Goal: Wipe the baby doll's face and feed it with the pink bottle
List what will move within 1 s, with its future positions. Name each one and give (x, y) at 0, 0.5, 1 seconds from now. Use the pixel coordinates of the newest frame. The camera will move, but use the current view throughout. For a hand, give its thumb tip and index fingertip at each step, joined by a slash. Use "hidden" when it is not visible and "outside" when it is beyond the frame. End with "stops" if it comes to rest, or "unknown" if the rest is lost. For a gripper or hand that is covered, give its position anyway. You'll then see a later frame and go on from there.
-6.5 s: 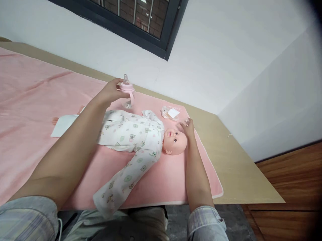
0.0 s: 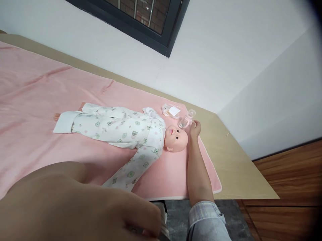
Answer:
right hand: (194, 123)/(193, 121) (186, 118)/(196, 114) (189, 118)/(196, 114)

